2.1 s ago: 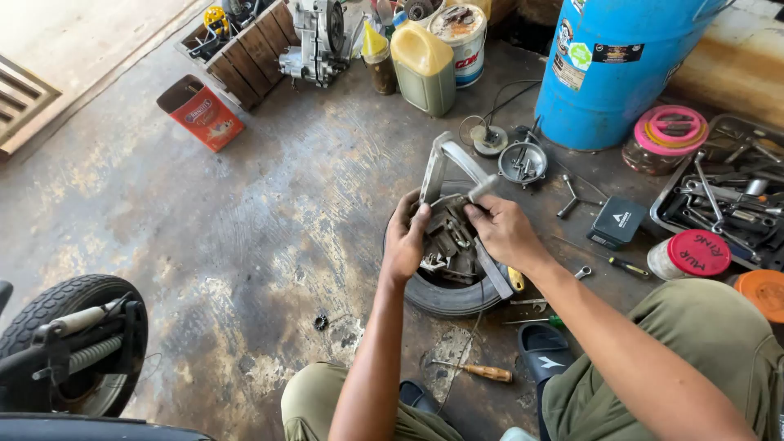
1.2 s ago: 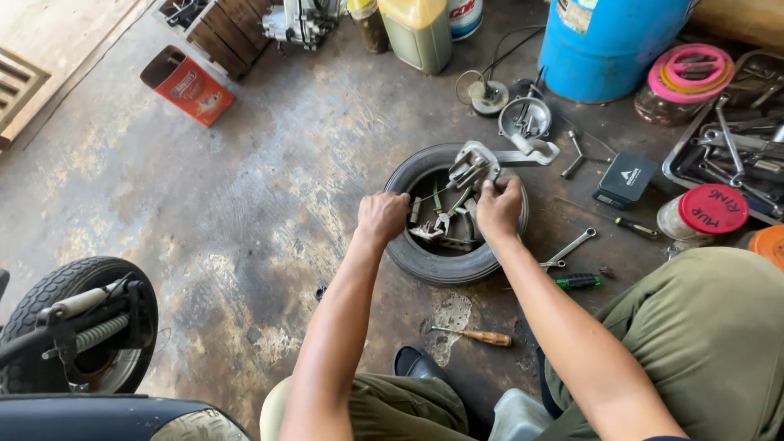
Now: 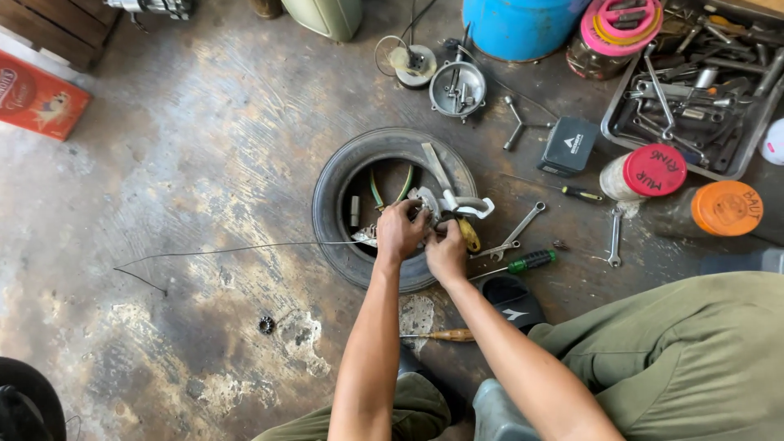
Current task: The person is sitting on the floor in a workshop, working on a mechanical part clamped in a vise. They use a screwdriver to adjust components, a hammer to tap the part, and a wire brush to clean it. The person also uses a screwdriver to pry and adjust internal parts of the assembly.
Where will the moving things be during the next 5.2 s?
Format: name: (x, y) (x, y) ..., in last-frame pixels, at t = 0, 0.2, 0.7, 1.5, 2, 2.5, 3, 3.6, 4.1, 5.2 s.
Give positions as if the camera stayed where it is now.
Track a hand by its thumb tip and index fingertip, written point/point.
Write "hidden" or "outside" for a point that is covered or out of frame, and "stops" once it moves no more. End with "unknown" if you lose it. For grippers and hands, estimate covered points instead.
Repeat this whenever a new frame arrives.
green and black handled screwdriver: (519, 265) (519, 265) (522, 268) (482, 268) (477, 252) (473, 251) (471, 252) (474, 251) (474, 250) (466, 255)
right hand: (432, 232)/(436, 231) (468, 224)/(466, 228) (540, 285)/(538, 257) (501, 289)/(499, 266) (480, 269)/(489, 248) (480, 271)/(487, 248) (476, 270)/(486, 249) (479, 270)/(488, 248) (480, 270)/(489, 249) (474, 273)/(473, 252)

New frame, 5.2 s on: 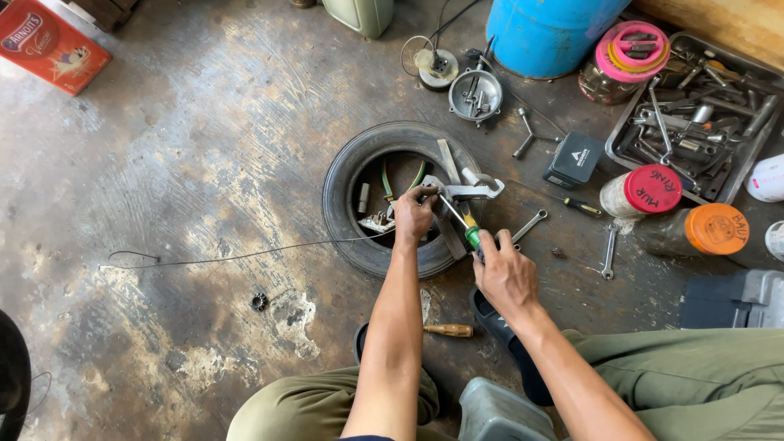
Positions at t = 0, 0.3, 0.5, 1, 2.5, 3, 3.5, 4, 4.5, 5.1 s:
metal brake pedal assembly with cable: (435, 189) (435, 190) (435, 187) (433, 189) (432, 193) (432, 191) (435, 193) (429, 190) (426, 193) (418, 166)
green and black handled screwdriver: (474, 236) (475, 236) (475, 237) (473, 235) (476, 244) (477, 247) (459, 296) (446, 320) stops
left hand: (436, 197)/(438, 189) (437, 199)/(438, 191) (438, 200)/(438, 191) (437, 199)/(437, 192) (428, 216)/(416, 204) (427, 217)/(416, 204) (428, 215)/(419, 203) (420, 217)/(415, 196) (414, 218)/(408, 202) (404, 191)/(397, 171)
right hand: (478, 257)/(479, 236) (478, 248)/(482, 244) (471, 254)/(492, 238) (477, 244)/(481, 241) (482, 254)/(483, 248) (484, 244)/(474, 257) (457, 314)/(465, 294) (473, 218)/(488, 211) (476, 182)/(462, 159) (479, 161)/(473, 136)

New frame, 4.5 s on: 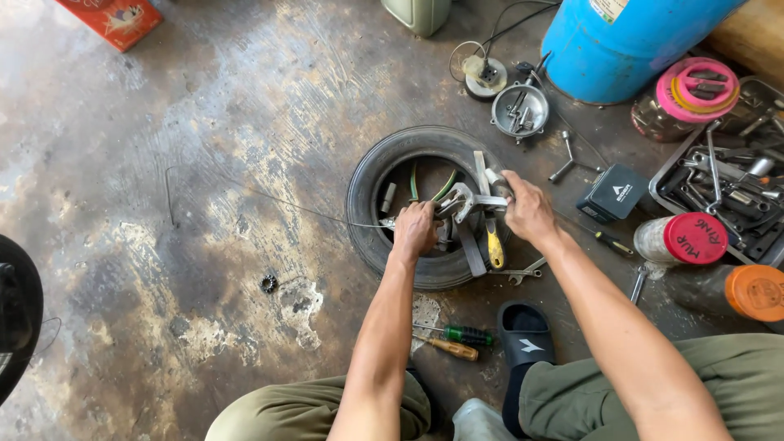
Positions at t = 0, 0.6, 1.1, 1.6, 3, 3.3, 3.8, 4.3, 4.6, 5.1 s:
metal brake pedal assembly with cable: (456, 202) (452, 174) (459, 153) (442, 201) (454, 201) (447, 199) (453, 215) (451, 211) (446, 208) (451, 215)
left hand: (439, 225)/(436, 208) (434, 197)/(429, 176) (432, 172)/(411, 141) (483, 206)/(404, 187) (478, 218)/(430, 200) (459, 231)/(419, 215) (412, 266)/(435, 184) (365, 245)/(428, 194) (363, 234)/(427, 186) (443, 233)/(449, 199)
right hand: (509, 199)/(498, 173) (516, 179)/(515, 153) (544, 178)/(548, 153) (510, 247)/(519, 229) (503, 274)/(496, 216) (503, 270)/(496, 212) (509, 266)/(495, 214) (523, 260)/(498, 218) (516, 256)/(494, 220) (514, 266)/(498, 215)

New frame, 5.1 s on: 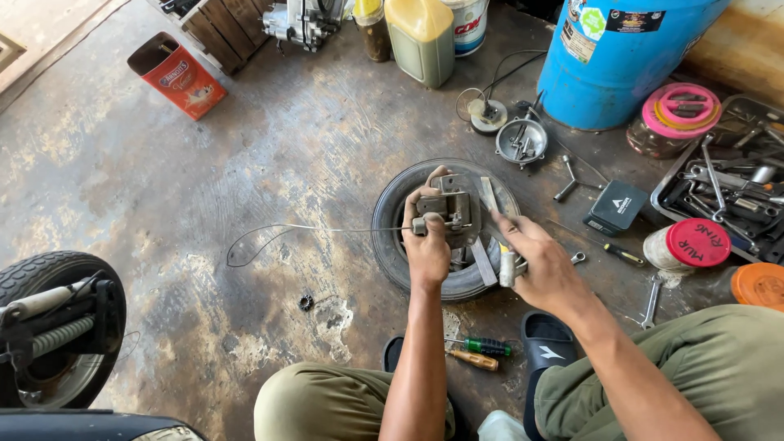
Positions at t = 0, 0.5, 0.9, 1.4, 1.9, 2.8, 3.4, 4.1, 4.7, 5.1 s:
left hand: (433, 215)/(442, 194) (392, 228)/(432, 187) (404, 233)/(432, 187) (443, 227)/(446, 190) (394, 228)/(426, 192) (446, 215)/(445, 194) (407, 205)/(430, 194) (424, 231)/(436, 197) (380, 221)/(417, 185) (431, 234)/(442, 195)
right hand: (513, 258)/(493, 213) (516, 254)/(494, 219) (510, 249)/(486, 216) (518, 279)/(495, 217) (513, 258)/(490, 221) (518, 269)/(493, 211) (511, 265)/(490, 219) (515, 274)/(490, 215) (511, 255)/(486, 210) (511, 270)/(490, 215)

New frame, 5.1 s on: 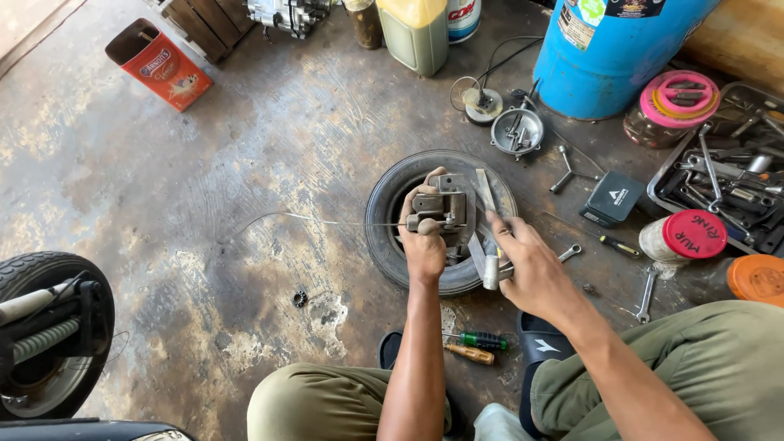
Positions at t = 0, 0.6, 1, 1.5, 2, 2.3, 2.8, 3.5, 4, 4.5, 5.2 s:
metal brake pedal assembly with cable: (445, 207) (441, 205) (451, 207) (447, 207) (453, 208) (454, 209) (453, 209) (447, 207) (442, 208) (457, 209) (462, 207)
left hand: (428, 232)/(439, 190) (394, 222)/(432, 186) (416, 224)/(440, 189) (380, 227)/(426, 189) (409, 242)/(439, 189) (403, 240)/(438, 193) (398, 236)/(435, 193) (384, 237)/(429, 193) (376, 240)/(424, 192) (413, 231)/(450, 190) (387, 224)/(439, 188)
right hand: (510, 266)/(489, 210) (512, 257)/(487, 212) (519, 266)/(497, 209) (518, 253)/(492, 210) (520, 259)/(499, 210) (518, 258)/(499, 211) (515, 263)/(499, 210) (518, 256)/(493, 209) (513, 254)/(491, 216) (523, 265)/(497, 224) (533, 227)/(525, 209)

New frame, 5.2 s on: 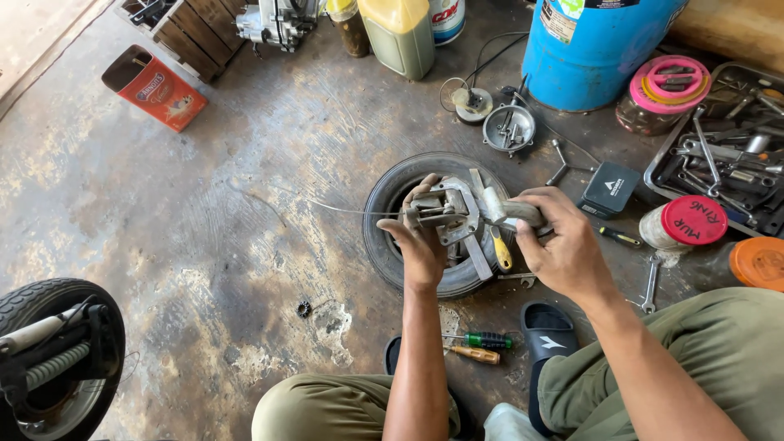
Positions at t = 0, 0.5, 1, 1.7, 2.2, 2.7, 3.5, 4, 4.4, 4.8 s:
left hand: (375, 229)/(426, 191) (403, 228)/(419, 170) (426, 240)/(418, 170) (437, 238)/(417, 170) (443, 234)/(422, 171) (442, 230)/(416, 171) (449, 233)/(407, 170) (453, 233)/(406, 172) (397, 208)/(413, 168) (383, 203)/(414, 181)
right hand: (519, 225)/(510, 207) (527, 216)/(519, 203) (527, 219)/(520, 205) (527, 221)/(518, 206) (532, 216)/(519, 206) (527, 219)/(518, 210) (518, 223)/(511, 229) (516, 224)/(509, 228) (513, 221)/(507, 194) (502, 213)/(526, 182)

